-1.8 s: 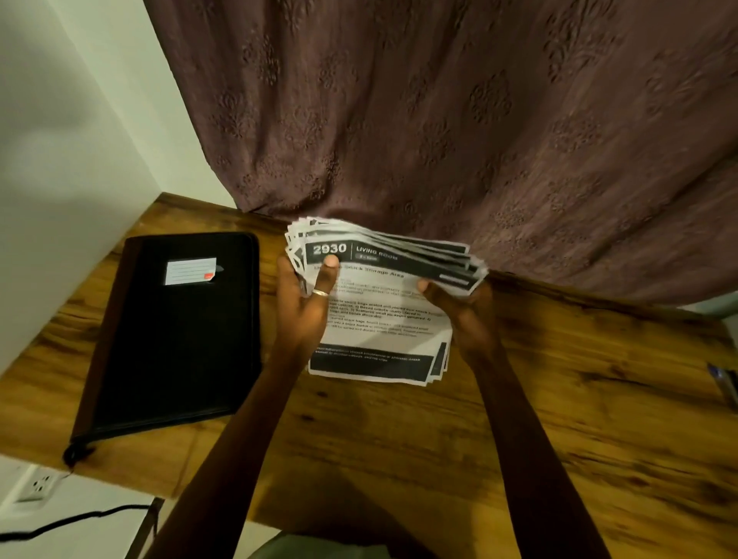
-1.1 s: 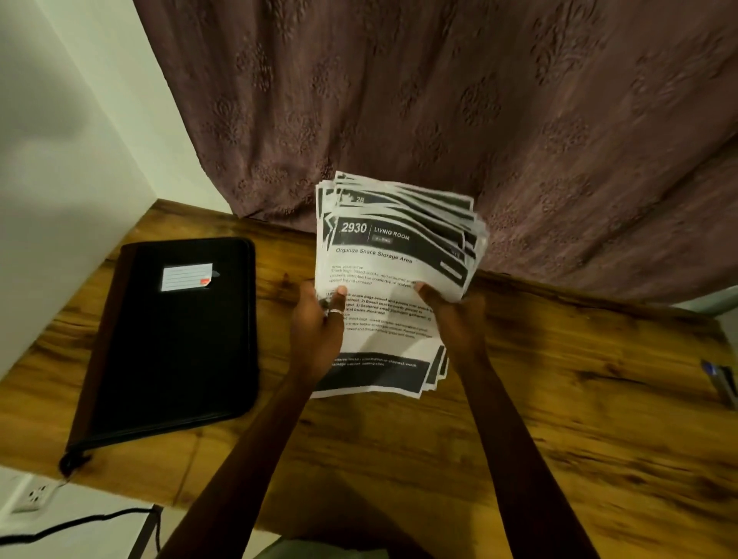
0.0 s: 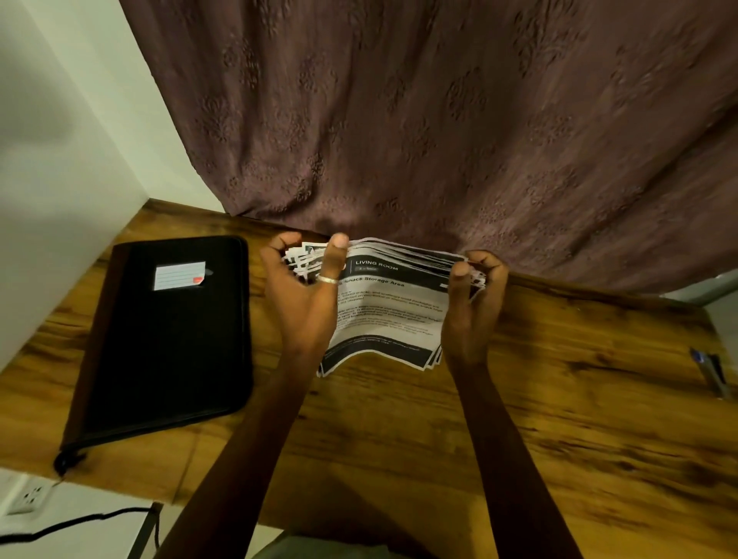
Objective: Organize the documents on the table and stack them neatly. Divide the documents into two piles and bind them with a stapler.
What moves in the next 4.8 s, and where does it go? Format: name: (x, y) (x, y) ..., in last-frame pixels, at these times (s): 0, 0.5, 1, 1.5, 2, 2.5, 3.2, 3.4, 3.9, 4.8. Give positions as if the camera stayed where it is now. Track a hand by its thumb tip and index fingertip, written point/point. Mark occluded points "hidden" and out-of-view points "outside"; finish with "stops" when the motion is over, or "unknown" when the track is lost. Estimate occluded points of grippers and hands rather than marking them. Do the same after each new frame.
large stack of printed papers: (385, 302) (383, 306) (381, 299) (379, 297) (365, 371) stops
left hand: (339, 236)/(304, 234) (313, 245)/(297, 231) (354, 307)/(321, 275) (340, 287)/(329, 279) (322, 364)/(306, 351) (323, 432)/(303, 403) (310, 454)/(294, 425) (300, 452)/(290, 430) (303, 440)/(289, 413) (318, 421)/(301, 396)
right hand: (464, 257)/(469, 254) (468, 260)/(473, 252) (446, 278)/(457, 265) (432, 284)/(433, 283) (417, 357)/(424, 355) (406, 424)/(426, 400) (422, 434)/(433, 410) (420, 444)/(428, 414) (423, 426)/(431, 404) (412, 415)/(421, 397)

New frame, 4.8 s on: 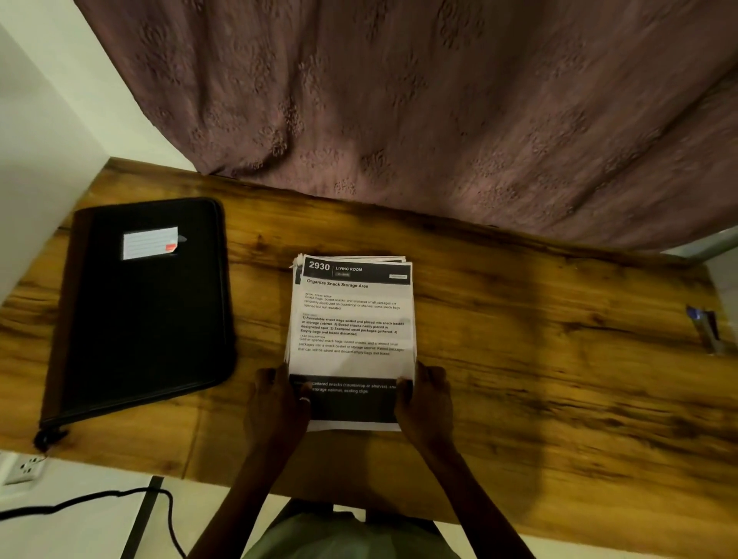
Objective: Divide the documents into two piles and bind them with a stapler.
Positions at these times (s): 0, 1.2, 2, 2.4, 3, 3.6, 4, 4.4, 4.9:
small blue stapler: (705, 327) (705, 327) (705, 327) (669, 326) (610, 323) (457, 319) (451, 327) (457, 333) (457, 333)
left hand: (306, 390)/(287, 365) (356, 368)/(347, 325) (554, 379)/(538, 344) unknown
right hand: (402, 381)/(412, 362) (397, 338)/(413, 318) (660, 349)/(678, 336) unknown

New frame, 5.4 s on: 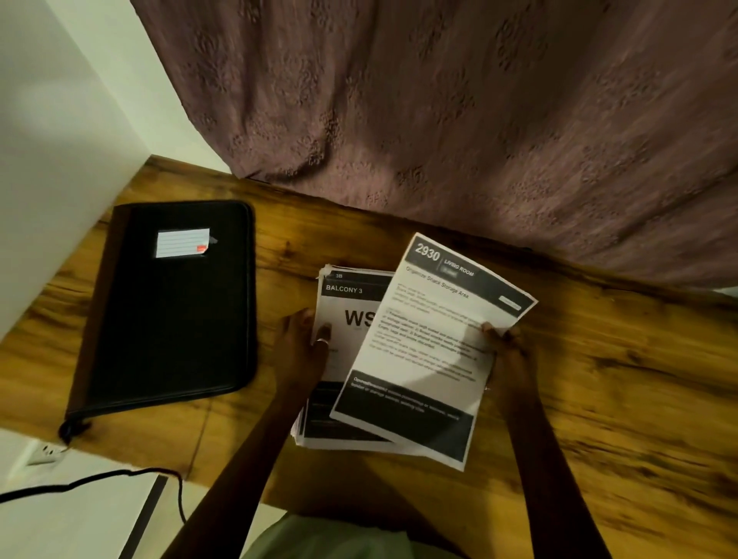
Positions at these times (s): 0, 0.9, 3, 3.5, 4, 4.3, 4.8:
thin bundle of printed sheets: (429, 349) (423, 368) (283, 359) (291, 367) (299, 375) (320, 378) (320, 375)
half-blank printed sheet: hidden hidden (425, 334) (412, 336) (399, 337) (344, 377) (332, 375)
printed sheet headed 34 Kitchen: hidden hidden (352, 306) (352, 306) (352, 306) (352, 306) (404, 348)
left hand: (328, 329)/(314, 315) (337, 325)/(335, 316) (251, 341)/(246, 327) unknown
right hand: (485, 329)/(480, 325) (478, 337)/(473, 331) (484, 306)/(488, 306) unknown

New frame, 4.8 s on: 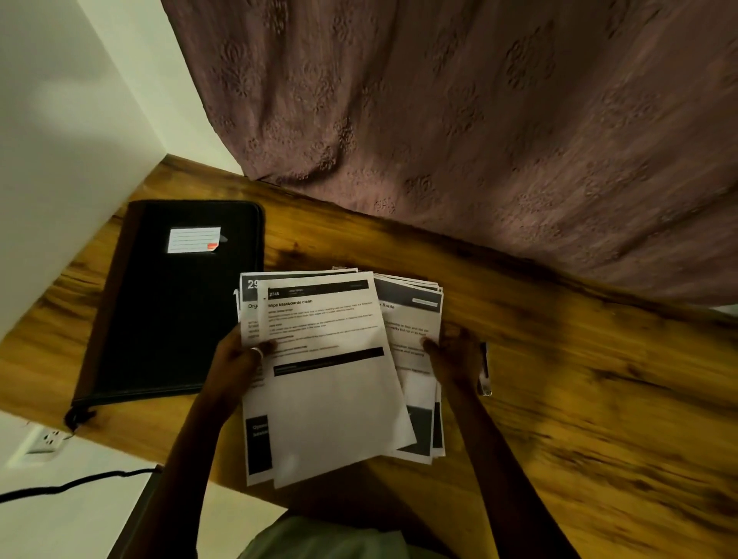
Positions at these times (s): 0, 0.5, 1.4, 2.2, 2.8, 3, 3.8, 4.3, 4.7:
thin bundle of printed sheets: (323, 375) (314, 369) (324, 365) (326, 364) (348, 370) (350, 363) (383, 294) (363, 287) (287, 308)
printed sheet headed 34 Kitchen: (406, 352) (409, 360) (488, 304) (475, 308) (352, 365) (352, 363) (383, 294) (364, 287) (286, 308)
left hand: (269, 346)/(269, 329) (261, 344)/(259, 329) (264, 336)/(266, 323) (268, 330)/(272, 312) (307, 333)/(296, 304) (311, 335)/(299, 304) (340, 306)/(335, 286) (323, 292)/(309, 279) (258, 315)/(243, 301)
right hand: (428, 337)/(444, 335) (446, 336)/(447, 340) (567, 294)/(556, 304) (519, 304)/(504, 310) (400, 326)/(402, 326) (393, 324)/(405, 313) (415, 326)/(431, 300) (443, 313)/(437, 315) (422, 363)/(440, 352)

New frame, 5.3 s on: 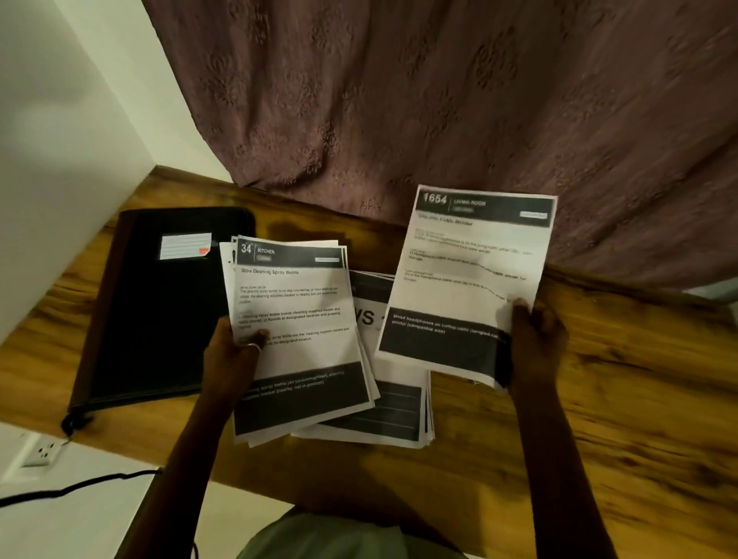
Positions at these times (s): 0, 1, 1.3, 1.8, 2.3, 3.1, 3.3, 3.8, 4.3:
small blue stapler: (470, 352) (470, 352) (470, 352) (470, 352) (470, 352) (470, 352) (470, 352) (464, 345) (456, 321)
thin bundle of printed sheets: (300, 337) (367, 314) (374, 308) (374, 317) (370, 319) (367, 371) (357, 383) (357, 389) (358, 390)
printed sheet headed 1654 Living Room: (467, 286) (370, 310) (372, 307) (373, 316) (367, 317) (367, 370) (359, 382) stops
left hand: (265, 335)/(250, 322) (314, 324)/(317, 309) (325, 301)/(319, 277) (325, 282)/(312, 261) (298, 249)/(309, 255) (330, 292)/(318, 278) (326, 317)/(315, 301) (326, 324)/(316, 306) (331, 323)/(322, 305)
right hand: (517, 302)/(516, 304) (407, 309)/(415, 293) (420, 305)/(429, 292) (412, 322)/(422, 320) (411, 320)/(415, 299) (397, 313)/(405, 307) (393, 338)/(399, 330) (452, 340)/(477, 341) (450, 319)/(450, 317)

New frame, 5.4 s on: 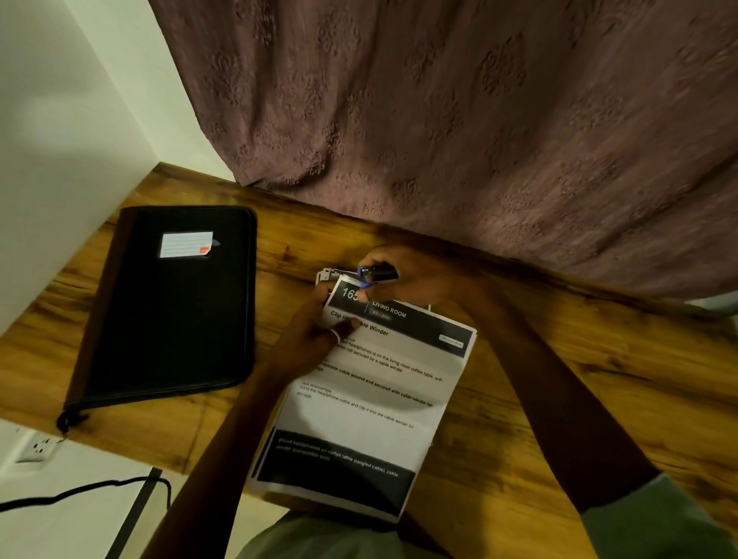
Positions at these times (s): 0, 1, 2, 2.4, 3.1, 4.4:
small blue stapler: (376, 274) (364, 288) (436, 272) (474, 352) (604, 400) (489, 370)
thin bundle of printed sheets: (371, 390) (374, 395) (374, 386) (379, 367) (512, 388) (511, 395)
printed sheet headed 1654 Living Room: (371, 390) (374, 395) (374, 386) (379, 367) (512, 388) (511, 395)
left hand: (352, 321)/(348, 293) (353, 318)/(344, 280) (341, 301)/(340, 290) (329, 287)/(323, 284) (465, 375)/(457, 355) (396, 358)/(377, 334)
right hand: (376, 277)/(387, 292) (360, 307)/(360, 295) (422, 263)/(422, 268) (444, 335)/(437, 329) (569, 388)/(569, 380) (472, 368)/(481, 366)

